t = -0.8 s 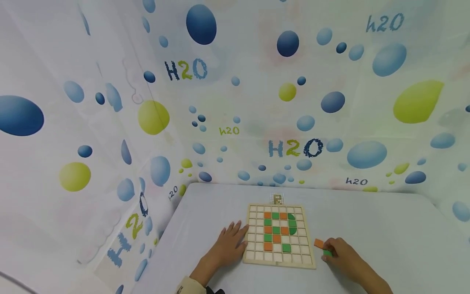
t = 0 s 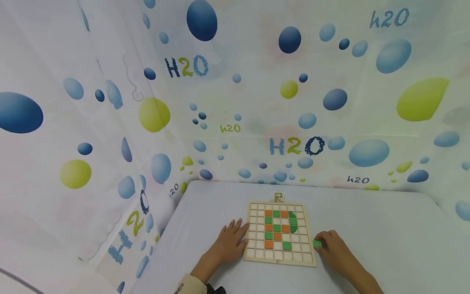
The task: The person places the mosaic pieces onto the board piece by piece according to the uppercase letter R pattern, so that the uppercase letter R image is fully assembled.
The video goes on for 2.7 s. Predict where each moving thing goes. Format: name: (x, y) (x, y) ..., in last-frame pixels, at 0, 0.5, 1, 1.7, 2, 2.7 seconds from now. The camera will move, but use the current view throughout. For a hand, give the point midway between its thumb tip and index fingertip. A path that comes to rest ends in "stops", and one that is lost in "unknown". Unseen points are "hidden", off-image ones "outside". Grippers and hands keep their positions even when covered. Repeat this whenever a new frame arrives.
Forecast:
green square mosaic tile: (317, 244) (285, 245) (269, 253) stops
right hand: (309, 246) (278, 247) (262, 255) (277, 251) (310, 237) (312, 241)

